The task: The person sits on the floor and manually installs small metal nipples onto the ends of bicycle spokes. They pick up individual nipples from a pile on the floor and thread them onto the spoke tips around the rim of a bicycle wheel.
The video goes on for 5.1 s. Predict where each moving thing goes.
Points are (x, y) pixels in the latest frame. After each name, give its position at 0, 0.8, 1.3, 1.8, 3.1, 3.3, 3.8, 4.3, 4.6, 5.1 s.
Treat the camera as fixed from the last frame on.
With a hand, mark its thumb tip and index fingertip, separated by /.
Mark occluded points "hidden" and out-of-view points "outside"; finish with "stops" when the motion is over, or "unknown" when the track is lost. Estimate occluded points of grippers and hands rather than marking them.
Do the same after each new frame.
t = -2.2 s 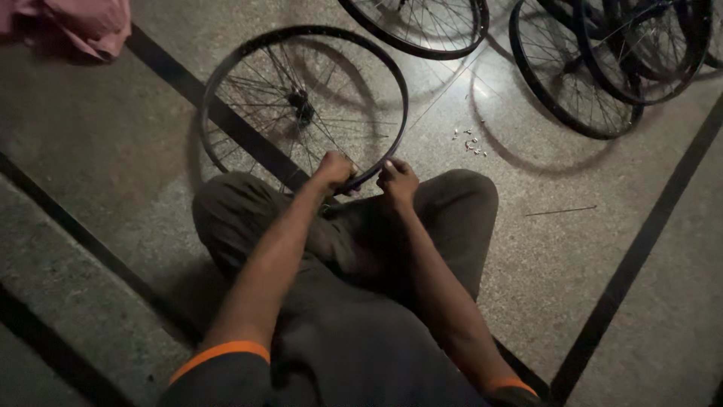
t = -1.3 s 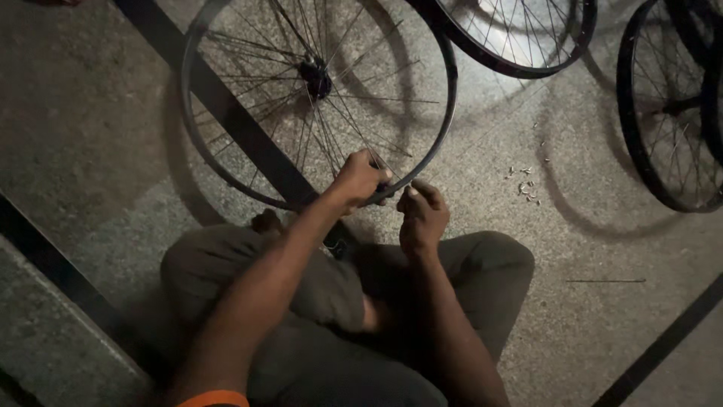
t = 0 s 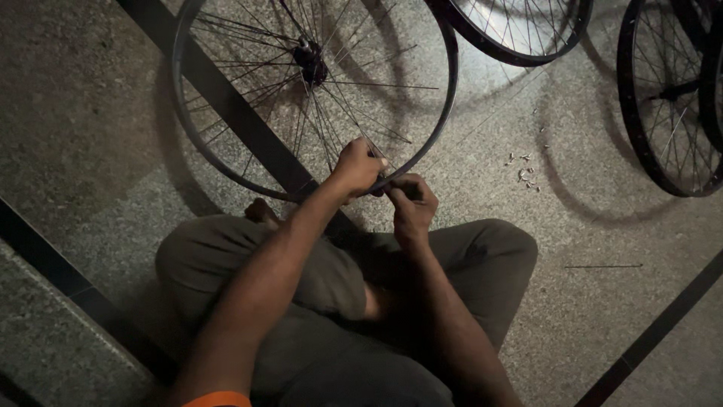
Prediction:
left hand: (387, 160)/(378, 161) (379, 158)/(366, 147) (382, 173)/(380, 169) (384, 170)/(377, 172) (385, 169)/(373, 174) (382, 176)/(381, 174) (377, 155)/(365, 174) (382, 173)/(374, 175) (332, 199)/(329, 194) (375, 155)/(372, 164)
right hand: (392, 188)/(394, 182) (389, 186)/(394, 180) (388, 186)/(395, 181) (387, 185)/(394, 183) (389, 187)/(394, 184) (390, 187)/(395, 183) (388, 188)/(392, 185) (391, 190)/(396, 187) (405, 189)/(410, 175) (408, 181)/(406, 170)

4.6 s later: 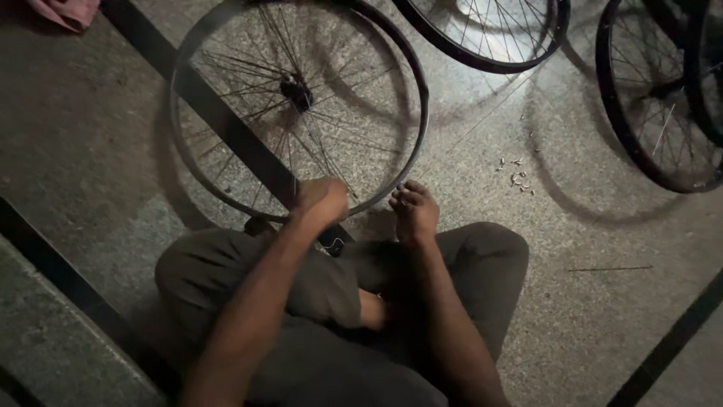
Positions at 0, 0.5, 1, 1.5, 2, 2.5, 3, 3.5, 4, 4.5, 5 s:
partly laced black bicycle wheel: (298, 95) (308, 83) (308, 86) (310, 91) (303, 90) stops
left hand: (332, 209)/(330, 204) (371, 163)/(369, 172) (373, 173)/(371, 173) (380, 169)/(372, 171) (374, 162)/(368, 164) (377, 167)/(369, 168) (375, 163)/(370, 163) (377, 163)/(370, 162) (377, 163)/(373, 164) stops
right hand: (403, 194)/(408, 181) (405, 187)/(403, 176) (433, 181)/(426, 173) (438, 176)/(429, 175) (426, 179)/(421, 168) (423, 182)/(428, 176) (403, 190)/(402, 183) (398, 193)/(400, 186) (393, 193)/(395, 187) (389, 189)/(400, 186) (385, 192)/(389, 186)

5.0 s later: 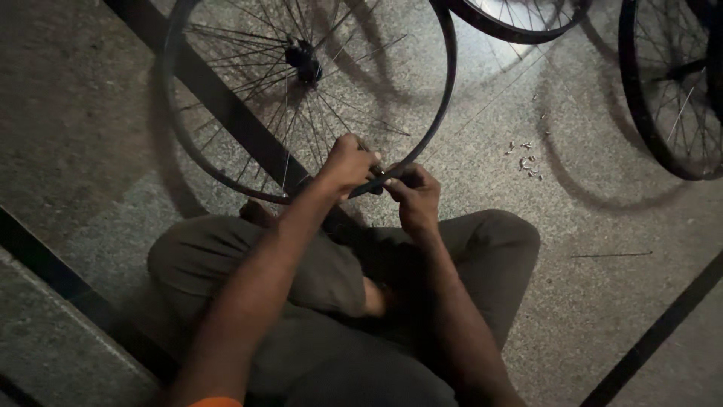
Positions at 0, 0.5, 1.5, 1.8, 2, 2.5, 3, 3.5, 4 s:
partly laced black bicycle wheel: (305, 63) (302, 66) (302, 73) (306, 75) (308, 78) (314, 68) (320, 67) (307, 71) (304, 63)
left hand: (380, 153)/(373, 155) (371, 156)/(358, 144) (386, 175)/(381, 174) (384, 177)/(382, 175) (385, 171)/(375, 173) (386, 164)/(375, 164) outside outside outside
right hand: (387, 181)/(391, 174) (386, 183)/(390, 179) (385, 185)/(393, 179) (387, 186)/(393, 179) (388, 190)/(394, 183) (400, 181)/(398, 176) (400, 185)/(402, 186) (401, 195)/(397, 192) (408, 195)/(400, 192)

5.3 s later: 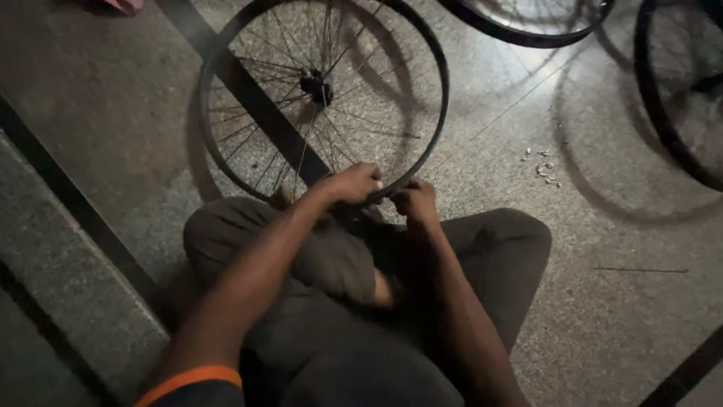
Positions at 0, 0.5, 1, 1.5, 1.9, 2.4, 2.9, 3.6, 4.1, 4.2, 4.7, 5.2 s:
partly laced black bicycle wheel: (321, 90) (319, 88) (326, 91) (341, 91) (339, 94) (334, 86) (321, 91) (325, 76) (325, 73) (326, 73) (320, 75) (318, 72)
left hand: (379, 186)/(377, 181) (367, 186)/(365, 185) (376, 141)/(379, 127) (372, 130)/(366, 127) (375, 139)/(366, 126) (369, 129)/(361, 126) (365, 129)/(356, 126) (379, 172)/(372, 170) (393, 158)/(387, 160) (395, 153)/(391, 155) (396, 154)/(393, 153) (392, 154)/(386, 156)
right hand: (398, 193)/(394, 192) (399, 184)/(398, 181) (379, 79)/(380, 79) (388, 105)/(379, 111) (363, 79)/(364, 87) (446, 135)/(442, 138) (395, 178)/(394, 181) (447, 170)/(447, 159) (409, 181)/(410, 174) (409, 181)/(410, 175) (397, 181)/(400, 176) (397, 178)/(409, 175)

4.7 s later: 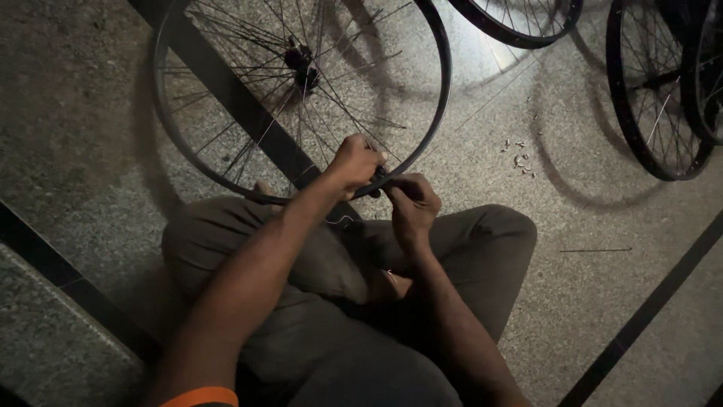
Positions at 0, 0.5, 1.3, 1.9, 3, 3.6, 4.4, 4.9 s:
partly laced black bicycle wheel: (302, 69) (299, 65) (306, 77) (305, 74) (298, 75) (294, 83) (291, 82) (325, 90)
left hand: (386, 154)/(382, 154) (384, 156)/(377, 158) (384, 174)/(378, 174) (388, 175)/(382, 176) (375, 175)/(370, 175) (367, 186)/(357, 183) (334, 187)/(328, 188) (343, 210)/(337, 203)
right hand: (391, 186)/(394, 181) (389, 181)/(402, 178) (390, 185)/(397, 180) (388, 186)/(392, 180) (387, 184)/(391, 184) (399, 181)/(399, 180) (377, 163)/(375, 156) (346, 173)/(342, 172)

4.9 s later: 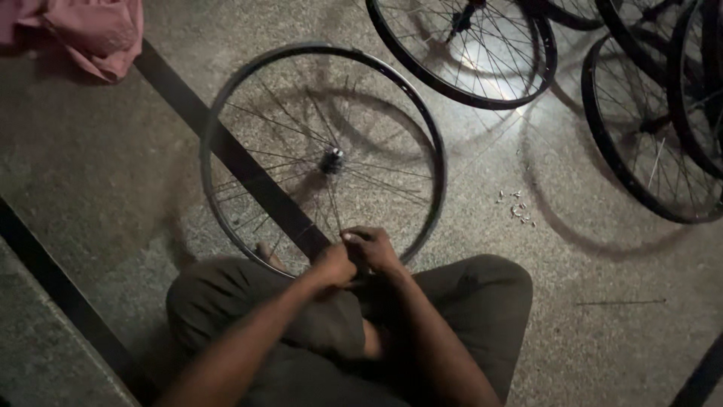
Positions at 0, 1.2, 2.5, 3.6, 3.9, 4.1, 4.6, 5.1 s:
partly laced black bicycle wheel: (328, 162) (348, 172) (344, 173) (347, 170) (344, 172) (346, 174) (354, 161) (353, 166)
left hand: (350, 269)/(345, 262) (391, 78)/(387, 75) (347, 61)/(344, 58) (312, 57)/(304, 56) (309, 62)/(302, 55) (309, 59)/(300, 58) (313, 84)/(307, 73) (369, 262)/(365, 259)

